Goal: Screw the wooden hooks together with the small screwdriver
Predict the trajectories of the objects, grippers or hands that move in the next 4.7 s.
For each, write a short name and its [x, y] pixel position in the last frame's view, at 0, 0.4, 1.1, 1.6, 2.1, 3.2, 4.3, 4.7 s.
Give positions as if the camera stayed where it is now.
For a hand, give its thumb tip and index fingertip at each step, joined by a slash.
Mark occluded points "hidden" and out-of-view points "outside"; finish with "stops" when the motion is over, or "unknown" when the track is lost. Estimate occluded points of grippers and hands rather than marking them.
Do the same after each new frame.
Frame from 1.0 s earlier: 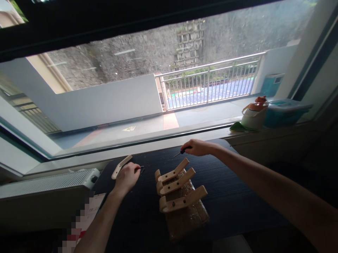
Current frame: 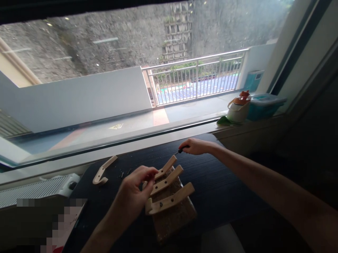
small black-handled screwdriver: [179, 151] [184, 163] [176, 173] [189, 159] [193, 164] [193, 161] [179, 158] [177, 179]
left hand: [154, 178]/[159, 174] [152, 202]/[154, 196] [145, 212]/[147, 205] [165, 193]/[168, 190] [169, 194]/[171, 193] [172, 195]/[177, 197] [173, 195]/[177, 199] [170, 193]/[173, 198]
right hand: [184, 151]/[179, 151] [194, 161]/[184, 159] [184, 176]/[177, 171] [197, 162]/[191, 158] [201, 166]/[194, 161] [201, 164]/[194, 159] [184, 158]/[178, 158] [182, 178]/[183, 183]

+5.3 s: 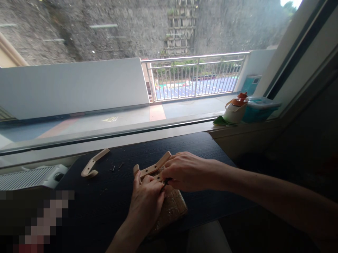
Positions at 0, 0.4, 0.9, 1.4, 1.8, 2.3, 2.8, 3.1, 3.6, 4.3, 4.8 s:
small black-handled screwdriver: [167, 181] [166, 182] [168, 179] [170, 176] [172, 173] [190, 174] [180, 176] [182, 178] [181, 183] stops
small dark metal screw: hidden hidden hidden hidden hidden hidden [142, 202] [146, 199] [148, 197] hidden hidden
left hand: [163, 189]/[165, 195] [163, 189]/[165, 194] [165, 190]/[166, 195] [163, 189]/[168, 188] [162, 190]/[165, 195] [152, 188]/[154, 187] [138, 206]/[140, 200] [141, 205]/[142, 199] [143, 201]/[146, 196] [162, 191]/[164, 196] [164, 191]/[165, 197]

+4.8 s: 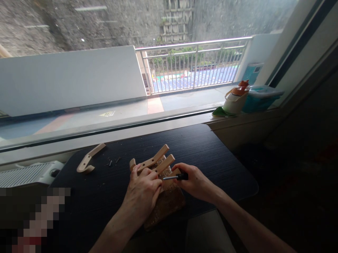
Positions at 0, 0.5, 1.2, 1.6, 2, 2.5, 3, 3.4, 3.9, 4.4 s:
small black-handled screwdriver: [178, 176] [176, 182] [166, 180] hidden hidden hidden hidden hidden hidden hidden
left hand: [161, 184]/[163, 190] [161, 186]/[164, 189] [162, 186]/[162, 188] [161, 186]/[165, 189] [161, 185]/[165, 185] [162, 185]/[165, 187] [159, 183]/[168, 172] [161, 184]/[167, 183] [160, 186]/[165, 188] [159, 186]/[162, 192]
right hand: [176, 181]/[171, 173] [181, 185]/[174, 185] [176, 178]/[176, 185] [163, 183]/[168, 189] [163, 178]/[166, 184] [161, 178]/[160, 182] [155, 180]/[158, 187] [159, 181]/[156, 182] [159, 179]/[158, 179] [159, 181]/[158, 180]

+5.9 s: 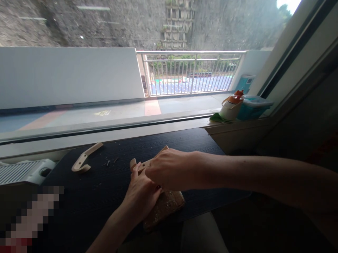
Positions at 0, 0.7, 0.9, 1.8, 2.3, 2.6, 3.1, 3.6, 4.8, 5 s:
left hand: [161, 184]/[168, 181] [160, 185]/[166, 184] [160, 185]/[164, 188] [160, 185]/[165, 184] [160, 186]/[166, 187] [160, 185]/[166, 184] [160, 185]/[166, 183] [159, 185]/[166, 186] [160, 185]/[168, 184] [161, 186]/[168, 182]

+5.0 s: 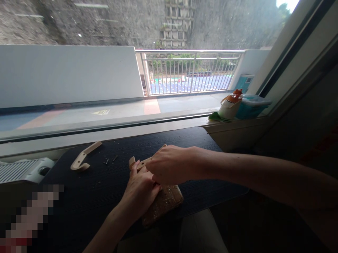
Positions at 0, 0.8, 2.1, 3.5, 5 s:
left hand: [159, 183]/[167, 180] [160, 181]/[165, 179] [159, 182]/[162, 184] [160, 182]/[162, 187] [160, 182]/[163, 189]

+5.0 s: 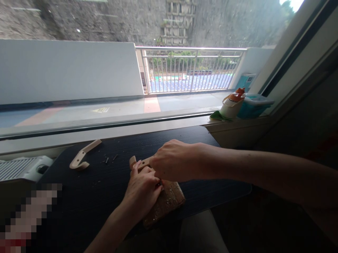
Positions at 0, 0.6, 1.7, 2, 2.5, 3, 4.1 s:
left hand: [162, 182]/[164, 189] [160, 182]/[167, 179] [159, 181]/[167, 173] [161, 182]/[167, 180] [161, 182]/[163, 189] [160, 182]/[166, 180] [160, 183]/[162, 188]
right hand: [163, 171]/[162, 176] [158, 174]/[159, 177] [161, 176]/[161, 183] [159, 172]/[159, 174] [165, 171]/[167, 176] [162, 174]/[162, 180] [165, 176]/[161, 177]

